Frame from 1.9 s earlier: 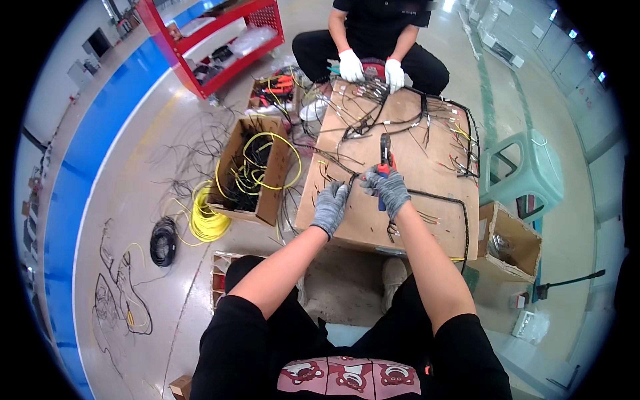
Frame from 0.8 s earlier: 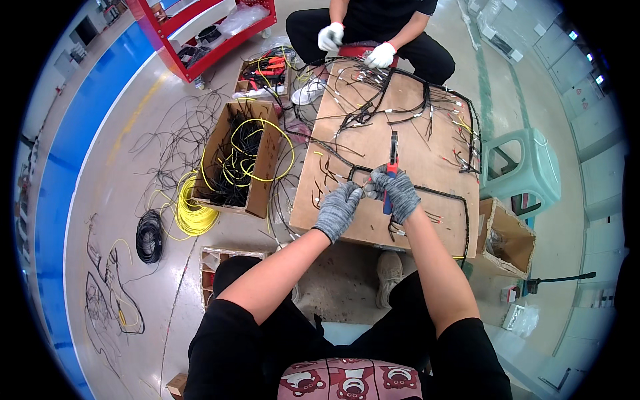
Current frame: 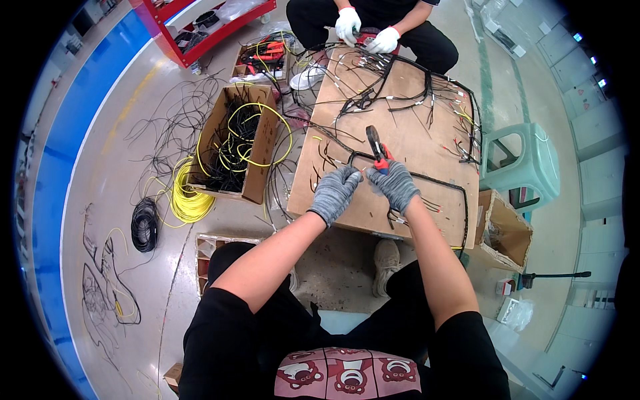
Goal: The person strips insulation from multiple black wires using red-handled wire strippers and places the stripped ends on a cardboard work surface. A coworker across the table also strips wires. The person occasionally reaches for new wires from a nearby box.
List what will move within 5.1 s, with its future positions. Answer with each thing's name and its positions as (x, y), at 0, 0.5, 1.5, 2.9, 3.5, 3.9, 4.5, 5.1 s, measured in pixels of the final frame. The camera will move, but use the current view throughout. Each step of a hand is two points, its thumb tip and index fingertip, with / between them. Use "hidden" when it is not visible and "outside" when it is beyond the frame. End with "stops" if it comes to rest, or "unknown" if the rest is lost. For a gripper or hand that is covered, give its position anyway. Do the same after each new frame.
red-handled crimping pliers: (380, 157) (385, 165) (381, 190) (481, 150) (376, 152) (366, 154) (363, 150) (412, 134)
left hand: (358, 174)/(355, 177) (352, 174)/(352, 176) (362, 177)/(356, 173) (338, 152)/(347, 150) (345, 149)/(363, 145) (353, 155)/(361, 152) (348, 155)/(357, 149) (299, 119)/(304, 124)
right hand: (370, 172)/(375, 174) (383, 178)/(392, 159) (380, 208)/(380, 197) (473, 143)/(470, 141) (363, 167)/(377, 153) (363, 169)/(371, 155) (358, 164)/(369, 154) (397, 142)/(397, 138)

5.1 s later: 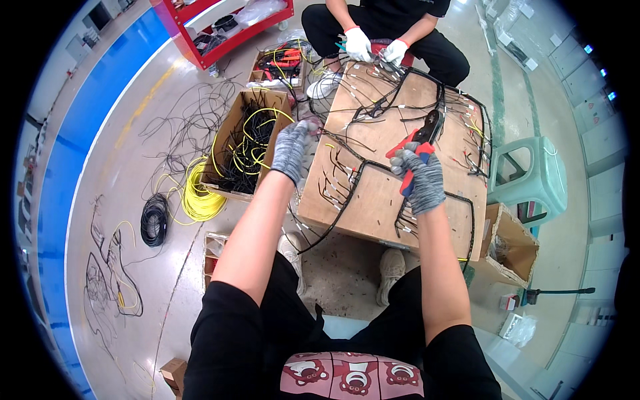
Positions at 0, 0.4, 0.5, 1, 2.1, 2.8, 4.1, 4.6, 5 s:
red-handled crimping pliers: (419, 144) (418, 141) (419, 139) (414, 142) (405, 150) (402, 149) (394, 167) (397, 166) (396, 156)
left hand: (310, 126)/(315, 131) (340, 157)/(343, 158) (342, 157)/(344, 159) (333, 148)/(329, 146) (375, 166)/(371, 170) (373, 165)/(369, 169) (365, 162)/(361, 165) (367, 166)/(361, 167) (374, 176)/(368, 173)
right hand: (404, 151)/(404, 147) (411, 149)/(407, 141) (411, 149)/(407, 141) (401, 151)/(399, 146) (389, 155)/(391, 153) (383, 156)/(390, 154) (387, 184)/(389, 166) (393, 175)/(395, 177) (383, 172)/(389, 167)

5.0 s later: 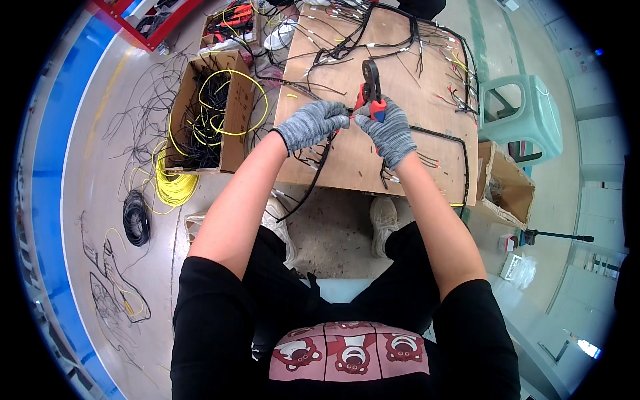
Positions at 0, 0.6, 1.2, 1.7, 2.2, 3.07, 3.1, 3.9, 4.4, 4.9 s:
red-handled crimping pliers: (372, 98) (378, 95) (384, 107) (363, 130) (361, 126) (469, 88) (468, 93) (347, 111) (341, 105) (398, 88)
left hand: (349, 123)/(342, 121) (345, 117)/(338, 113) (341, 111)/(336, 110) (342, 110)/(334, 115) (341, 110)/(336, 113) (274, 74)/(286, 74) (268, 77)/(282, 75) (294, 116)/(319, 103) (291, 106)/(310, 95) (279, 88)/(289, 92)
right hand: (359, 118)/(365, 111) (364, 114)/(369, 107) (374, 127)/(379, 113) (360, 146)/(362, 140) (360, 144)/(368, 132) (447, 80)/(447, 83) (446, 83)/(443, 84) (338, 137)/(352, 122) (335, 130)/(349, 112) (371, 96)/(373, 93)

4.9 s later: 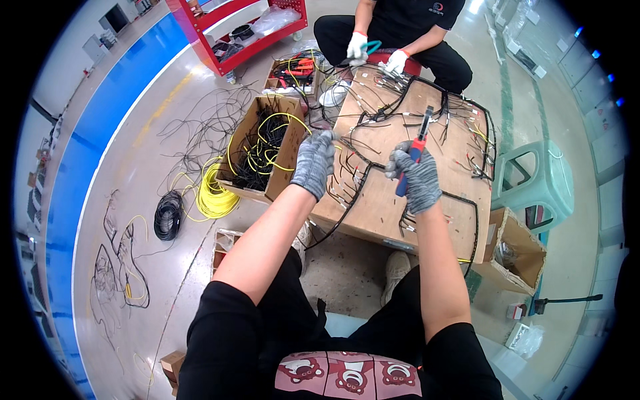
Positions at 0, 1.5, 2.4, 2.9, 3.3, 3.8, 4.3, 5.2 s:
red-handled crimping pliers: (417, 147) (410, 159) (412, 166) (410, 166) (412, 166) (409, 167) (400, 165) (410, 174)
left hand: (330, 136)/(337, 140) (379, 174)/(373, 172) stops
right hand: (396, 152)/(398, 150) (393, 166)/(393, 166) (398, 170)/(397, 171) (396, 171)/(395, 172) (397, 170)/(396, 171) (395, 172)/(395, 172) (386, 176)/(388, 176) (405, 189)/(409, 179)

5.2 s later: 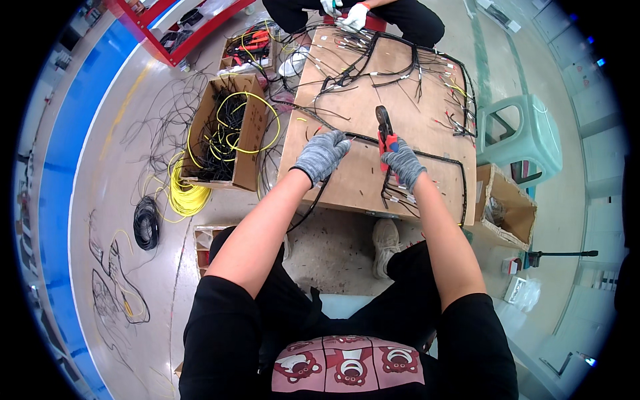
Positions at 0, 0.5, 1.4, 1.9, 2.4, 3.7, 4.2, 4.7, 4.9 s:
red-handled crimping pliers: (387, 139) (376, 158) (371, 164) (371, 155) (428, 111) (364, 107) (390, 107) (380, 111) (372, 116)
left hand: (349, 144)/(341, 137) (353, 144)/(347, 138) (350, 145)/(345, 142) (348, 142)/(342, 137) (297, 108)/(317, 109) (293, 114)/(306, 111) (300, 138)/(298, 135) (332, 139)/(327, 137) (337, 140)/(331, 139)
right hand: (383, 156)/(386, 143) (372, 175)/(371, 168) (369, 181)/(373, 173) (371, 163)/(377, 151) (410, 113)/(402, 107) (342, 121)/(343, 121) (374, 116)/(373, 113) (365, 122)/(365, 122) (358, 128)/(357, 129)

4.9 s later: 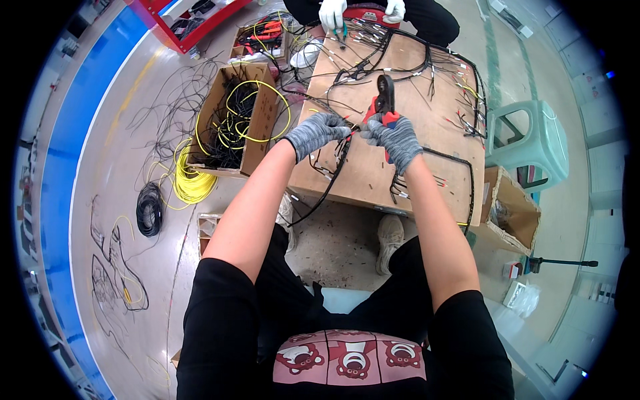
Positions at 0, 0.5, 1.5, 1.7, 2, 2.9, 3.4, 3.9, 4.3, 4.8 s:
red-handled crimping pliers: (385, 110) (381, 118) (378, 123) (376, 125) (372, 128) (371, 125) (371, 124) (390, 134) (389, 134) (379, 156)
left hand: (349, 133)/(342, 132) (354, 141)/(347, 139) (356, 145)/(347, 141) (356, 145)/(349, 141) (355, 143)/(350, 138) (354, 147)/(346, 143) (357, 144)/(351, 141) (358, 138)/(349, 136) stops
right hand: (370, 121)/(369, 122) (371, 131)/(372, 133) (371, 137)/(372, 137) (369, 139)/(371, 139) (367, 140)/(368, 139) (365, 138)/(368, 138) (366, 137)/(368, 138) (388, 144)/(392, 138) (380, 153)/(380, 134) (372, 168)/(372, 163)

